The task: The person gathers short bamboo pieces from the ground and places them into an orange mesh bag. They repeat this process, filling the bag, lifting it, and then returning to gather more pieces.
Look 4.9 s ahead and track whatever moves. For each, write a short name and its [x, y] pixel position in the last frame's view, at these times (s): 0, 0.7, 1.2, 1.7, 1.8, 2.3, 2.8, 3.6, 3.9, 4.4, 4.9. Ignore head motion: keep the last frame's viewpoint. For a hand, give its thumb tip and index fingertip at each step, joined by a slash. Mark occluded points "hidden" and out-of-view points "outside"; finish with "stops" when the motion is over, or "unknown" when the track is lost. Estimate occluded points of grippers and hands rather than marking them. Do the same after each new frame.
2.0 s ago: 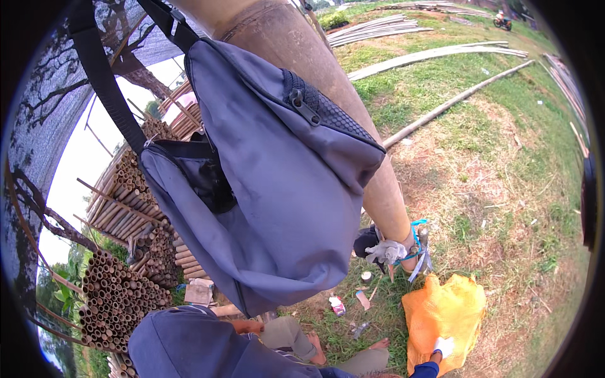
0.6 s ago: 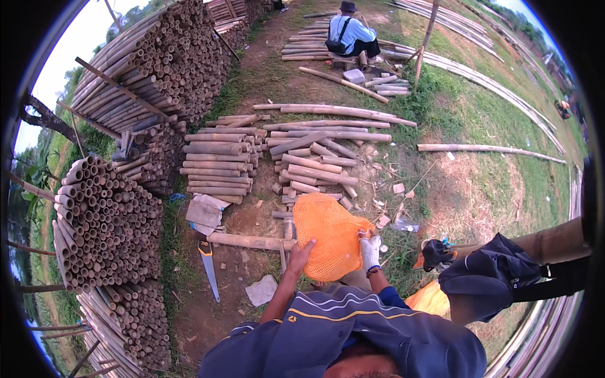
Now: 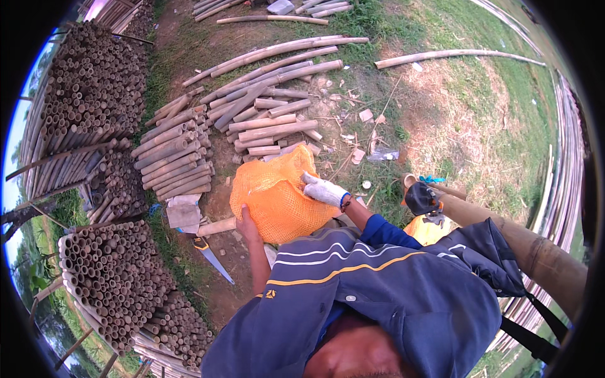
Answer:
orange mesh bag: [282, 197] [294, 126] [317, 106] [337, 107] [329, 108] [357, 99] [359, 127] [352, 123] stops
left hand: [243, 205]/[244, 202] [240, 177]/[241, 176] [319, 185]/[315, 185] [317, 183]/[317, 184] [310, 196]/[307, 200] [381, 198]/[376, 201] [399, 177]/[398, 181] [346, 146]/[342, 155] [342, 174]/[340, 179] [333, 165]/[331, 173] [355, 128]/[347, 130]
right hand: [302, 190]/[299, 182] [343, 69]/[342, 66] [327, 35]/[324, 36] [308, 44]/[305, 47] [293, 44]/[292, 47] [329, 23]/[320, 25] [377, 75]/[376, 76] [331, 91]/[328, 88] [338, 93]/[328, 93] [337, 85]/[329, 87] [319, 67]/[317, 63]

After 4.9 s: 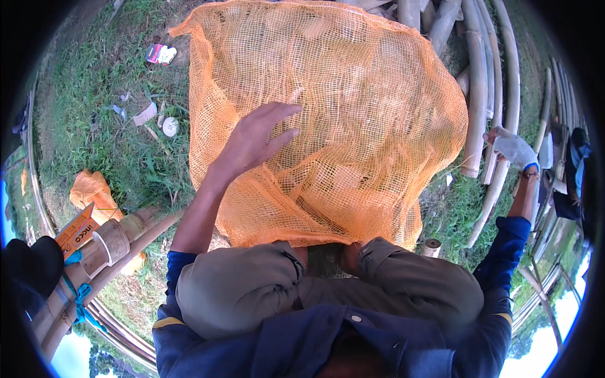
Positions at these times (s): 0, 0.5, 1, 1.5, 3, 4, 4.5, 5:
orange mesh bag: [320, 123] [315, 109] [320, 118] stops
long gray-brown bamboo piece: [408, 12] [408, 12] outside outside [355, 134] [362, 121] stops
pinkish bamboo piece: outside outside outside outside hidden outside outside [320, 118]
left hand: [299, 134]/[302, 108] [289, 178]/[294, 153] outside outside [304, 235]/[311, 217] [392, 9]/outside [370, 33]/[353, 18] [308, 199]/[296, 176]
right hand: [487, 134]/[490, 137] [414, 158]/[417, 139] [385, 194]/[386, 175] [389, 187]/[393, 167] [341, 139]/[340, 142] [379, 181]/[387, 168] [399, 166]/[406, 158] [427, 44]/[420, 39]

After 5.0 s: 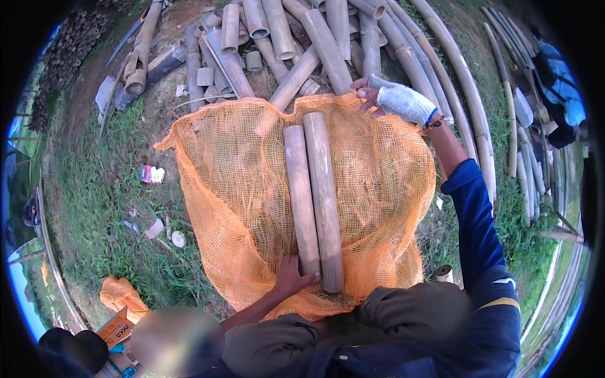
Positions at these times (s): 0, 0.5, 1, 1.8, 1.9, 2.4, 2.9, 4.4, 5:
short gray-brown bamboo piece: [328, 52] [362, 64] [417, 91] [353, 195] stops
gray jointed bamboo piece: [371, 45] hidden hidden [375, 53] [379, 52] [457, 36] [295, 200] [266, 198] [266, 198]
smooth tan bamboo piece: [291, 85] [291, 85] [291, 85] [291, 85] [291, 85] [291, 85] [291, 85] [284, 129] [318, 207]
left hand: [315, 274]/[299, 256] [309, 277]/[298, 259] [305, 272]/[294, 255] [292, 262]/[285, 246] [289, 263]/[282, 247] [291, 258]/[287, 242] [281, 213]/[267, 193] [238, 242]/[224, 227] [224, 169]/[211, 157]
right hand: [359, 96]/[356, 91] [350, 62]/[367, 50] [398, 111]/[403, 97] [362, 80]/[382, 82] [369, 77]/[384, 79] [440, 42]/[454, 50] [310, 258]/[324, 244] [322, 114]/[293, 98] [307, 239]/[294, 233]

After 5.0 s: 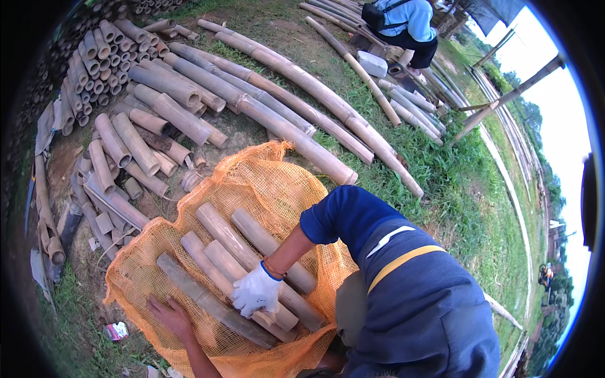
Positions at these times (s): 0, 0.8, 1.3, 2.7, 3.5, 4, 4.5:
short greenish bamboo piece: [135, 144] [138, 139] [224, 287] [229, 309] stops
split bamboo piece: [118, 201] [118, 201] [118, 201] [231, 223] [263, 262] stops
long dark gray bamboo piece: [95, 219] [95, 219] [95, 219] [95, 219] [95, 219] [98, 236] [97, 174]
right hand: [266, 310]/[253, 312] [151, 170]/[163, 156] [260, 310]/[266, 295] [270, 247]/[271, 233] [122, 245]/[119, 231] [128, 266]/[116, 260] [122, 144]/[110, 132]

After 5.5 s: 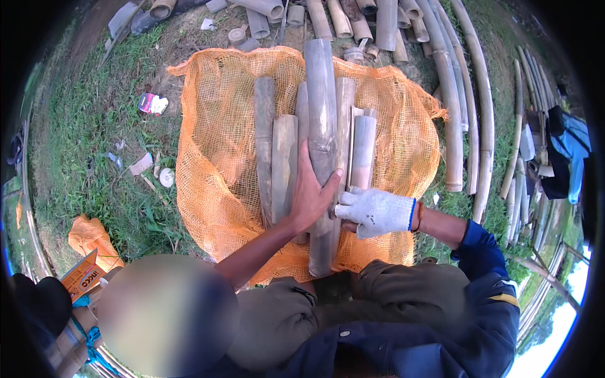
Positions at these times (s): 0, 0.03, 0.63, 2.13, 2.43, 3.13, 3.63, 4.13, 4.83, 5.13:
long dark gray bamboo piece: [322, 151] [326, 147] [363, 139] stops
short wide bamboo piece: [387, 24] [387, 24] [384, 13] [362, 187] stops
thick gray bamboo piece: outside outside outside outside outside [345, 87] [312, 136] [296, 131] stops
long yellowish bamboo piece: hidden hidden hidden hidden [428, 26] [428, 26] [428, 26] [400, 18] [394, 120] [333, 141]
left hand: [336, 165]/[301, 131] [339, 168]/[307, 135] [308, 154]/[289, 122] [291, 147]/[271, 113] [296, 146]/[277, 113] [329, 91]/[295, 72] [311, 161]/[289, 123] [302, 163]/[277, 130] [361, 102]/[349, 106] [347, 144]/[324, 126]
right hand: [354, 228]/[341, 213] [354, 219]/[343, 203] [378, 30]/[397, 31] [399, 42]/[412, 37] [399, 6]/[422, 15] [334, 191]/[326, 202] [392, 42]/[406, 41] [379, 43]/[383, 45] [350, 192]/[330, 191] [334, 264]/[324, 243]

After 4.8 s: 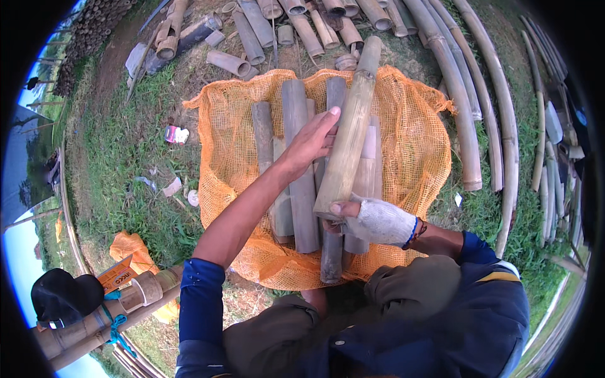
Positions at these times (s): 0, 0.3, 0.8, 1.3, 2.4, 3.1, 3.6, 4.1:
long yellowish bamboo piece: [351, 130] [313, 160] [314, 180] stops
thick pale bamboo piece: hidden hidden hidden [380, 7] [345, 39] [325, 167] [335, 180] [336, 179]
left hand: [342, 115]/[341, 120] [334, 159]/[318, 144] [332, 203]/[306, 163] [326, 180]/[290, 146] [321, 172]/[283, 141] [346, 178]/[306, 145] [337, 206]/[330, 175] [247, 64]/[225, 70]
right hand: [336, 207]/[324, 206] [333, 277]/[327, 256] [337, 102]/[338, 92] [349, 40]/[368, 33] [369, 59]/[359, 63] [356, 255]/[364, 238] [356, 189]/[356, 159] [362, 198]/[355, 172]

